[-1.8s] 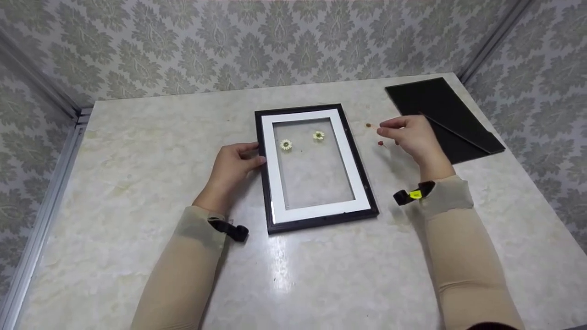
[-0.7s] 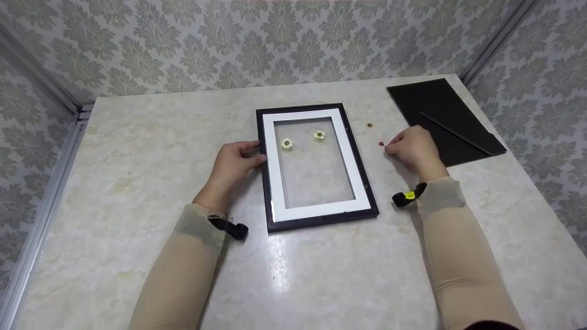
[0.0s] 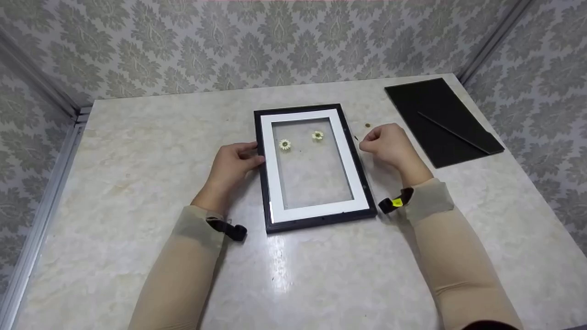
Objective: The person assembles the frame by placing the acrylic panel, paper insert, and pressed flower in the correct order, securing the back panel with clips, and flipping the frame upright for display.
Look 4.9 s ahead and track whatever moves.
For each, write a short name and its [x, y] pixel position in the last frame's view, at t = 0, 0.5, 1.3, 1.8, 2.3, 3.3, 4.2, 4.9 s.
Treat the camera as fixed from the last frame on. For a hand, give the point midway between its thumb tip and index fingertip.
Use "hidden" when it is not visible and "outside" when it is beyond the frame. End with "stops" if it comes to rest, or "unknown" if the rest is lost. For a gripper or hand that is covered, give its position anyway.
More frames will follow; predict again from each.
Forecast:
small red pressed flower: [356, 138] [326, 143] [321, 151] stops
small orange pressed flower: [368, 126] [368, 126] [368, 126] [368, 126] [368, 126] [368, 126] [327, 137] [306, 172]
right hand: [358, 146] [332, 150] [330, 144] [357, 114] [362, 120] [363, 123] [322, 133] [299, 166]

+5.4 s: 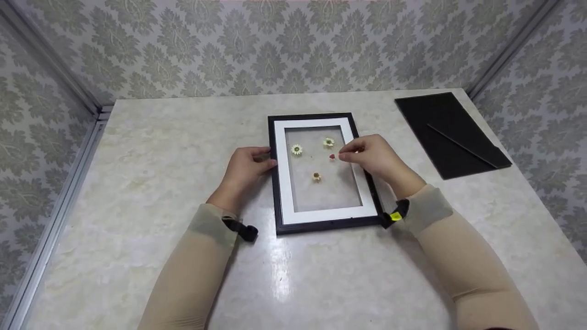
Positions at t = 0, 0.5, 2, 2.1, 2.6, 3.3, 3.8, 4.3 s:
black back panel with stand: [451, 133] [451, 133] [436, 129] [434, 129] [428, 117] [358, 134] [334, 155] [326, 163]
right hand: [335, 154] [430, 138] [465, 142] [466, 139] [463, 127] [398, 139] [371, 159] [361, 165]

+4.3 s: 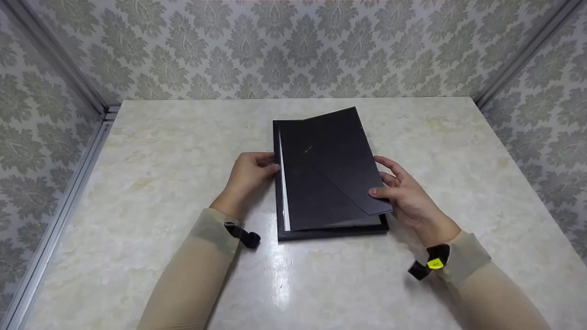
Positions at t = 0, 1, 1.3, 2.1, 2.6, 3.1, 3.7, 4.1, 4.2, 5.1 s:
right hand: [365, 174] [357, 181] [357, 183] [358, 184] [359, 185] [357, 188] [366, 195] [365, 198] stops

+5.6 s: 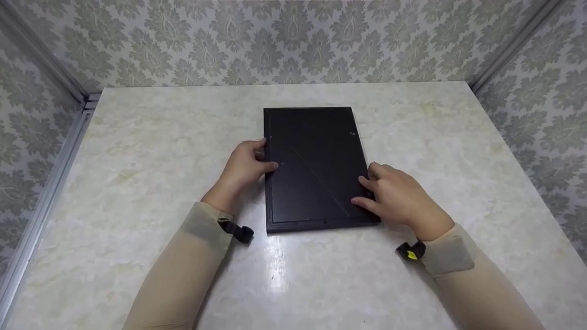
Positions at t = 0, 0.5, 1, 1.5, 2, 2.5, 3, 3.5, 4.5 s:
black back panel with stand: [318, 166] [318, 166] [318, 166] [318, 166] [318, 166] [318, 166] [315, 164] [311, 155] [311, 155]
black picture frame with white mat: [318, 167] [318, 167] [318, 167] [318, 167] [318, 167] [318, 167] [315, 165] [311, 156] [311, 156]
left hand: [266, 149] [266, 150] [267, 150] [268, 150] [268, 150] [265, 152] [270, 181] [267, 179] [262, 175]
right hand: [351, 187] [347, 156] [344, 151] [342, 150] [345, 147] [349, 165] [349, 172] [348, 166] [347, 166]

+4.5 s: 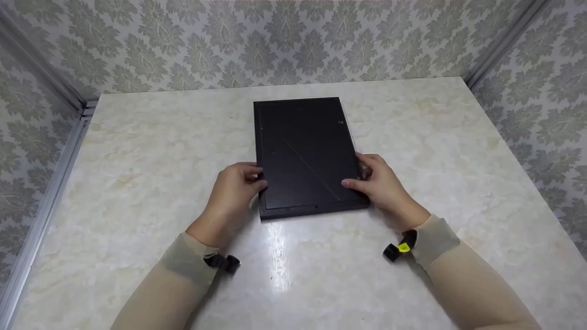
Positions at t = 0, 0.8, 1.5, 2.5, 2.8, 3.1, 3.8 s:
left hand: [259, 176] [259, 168] [259, 170] [261, 170] [262, 166] [263, 154] [260, 162]

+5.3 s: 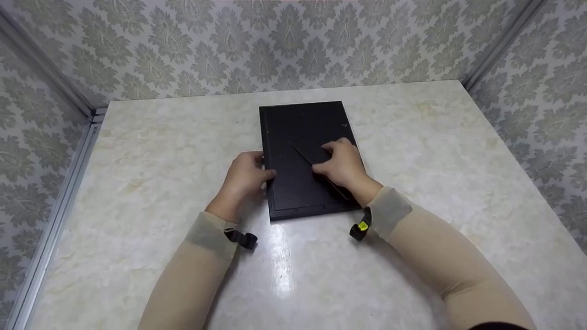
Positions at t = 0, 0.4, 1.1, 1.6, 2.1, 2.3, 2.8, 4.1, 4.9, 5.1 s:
black back panel with stand: [311, 158] [312, 147] [309, 122] [309, 103] [307, 99] [309, 100] [314, 109] [315, 114] [320, 115] [323, 116]
black picture frame with white mat: [311, 159] [312, 148] [309, 123] [309, 103] [307, 96] [309, 97] [314, 104] [315, 108] [320, 104] [324, 101]
left hand: [269, 162] [265, 152] [260, 134] [254, 126] [249, 123] [249, 124] [252, 126] [241, 116] [264, 134] [276, 142]
right hand: [313, 155] [315, 147] [314, 130] [314, 125] [311, 129] [311, 133] [311, 147] [397, 75] [392, 52] [388, 44]

